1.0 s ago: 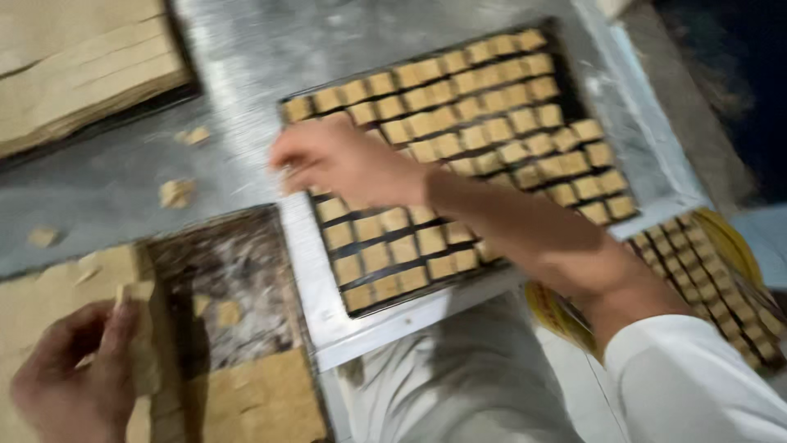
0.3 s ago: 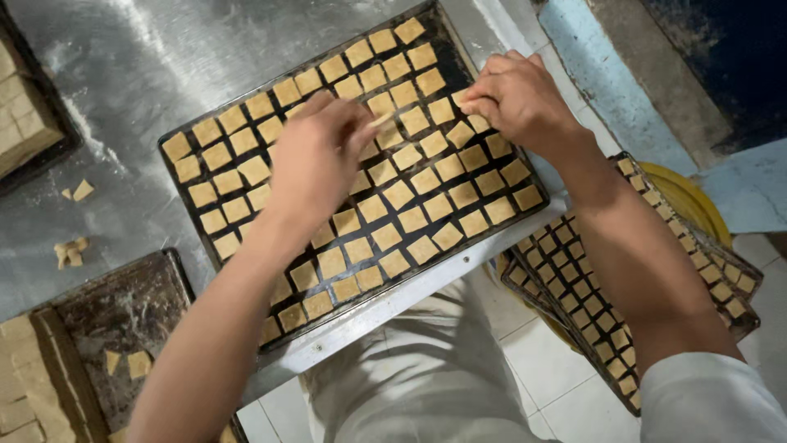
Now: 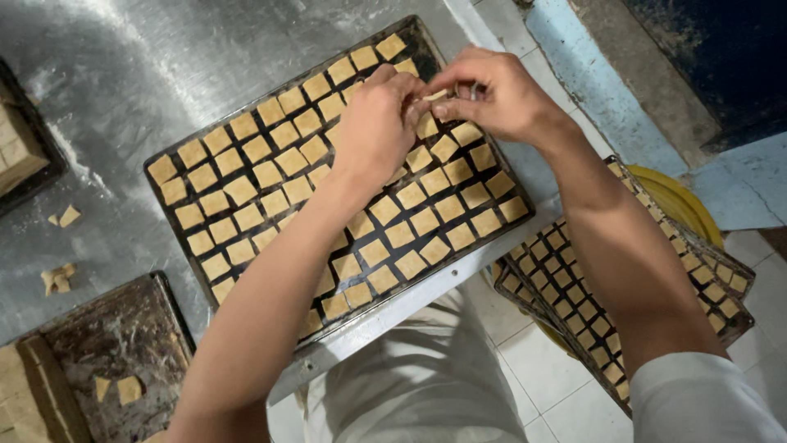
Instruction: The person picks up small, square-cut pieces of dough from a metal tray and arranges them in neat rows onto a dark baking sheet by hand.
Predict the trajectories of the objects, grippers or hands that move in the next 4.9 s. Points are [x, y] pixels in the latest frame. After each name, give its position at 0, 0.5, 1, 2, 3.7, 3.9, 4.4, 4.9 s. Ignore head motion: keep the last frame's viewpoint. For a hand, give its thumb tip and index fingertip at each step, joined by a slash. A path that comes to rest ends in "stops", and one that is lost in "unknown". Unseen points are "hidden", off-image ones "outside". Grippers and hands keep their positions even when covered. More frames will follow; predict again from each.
square dough piece: hidden hidden [417, 63] [441, 67] hidden hidden hidden [424, 47]
left hand: [423, 104]/[419, 95] [399, 111]/[405, 110] [411, 61]/[408, 20] [390, 92]/[389, 88] outside outside outside [88, 279]/[85, 269]
right hand: [442, 113]/[437, 84] [440, 76]/[432, 66] [421, 69]/[419, 51] [437, 72]/[435, 53] unknown

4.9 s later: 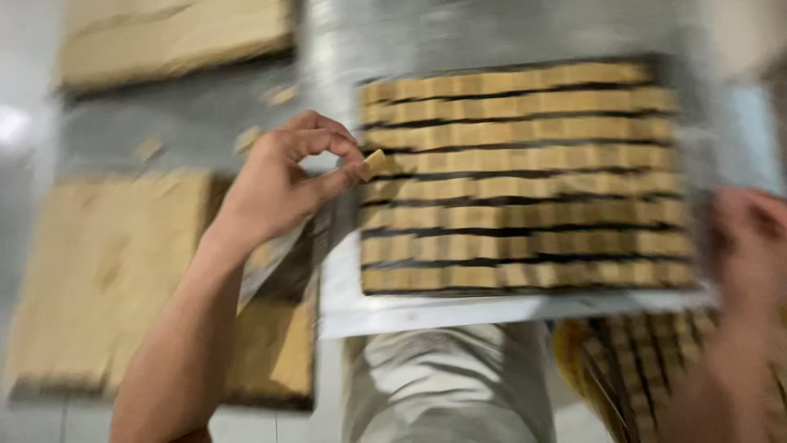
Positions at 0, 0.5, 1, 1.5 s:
dark baking sheet: [523, 178] [523, 178] [523, 178] [513, 196]
square dough piece: [379, 164] [681, 87] [672, 75] [672, 75]
left hand: [355, 172]/[354, 164] [679, 70]/[679, 69] [689, 53]/[673, 49] [413, 268]/[371, 226]

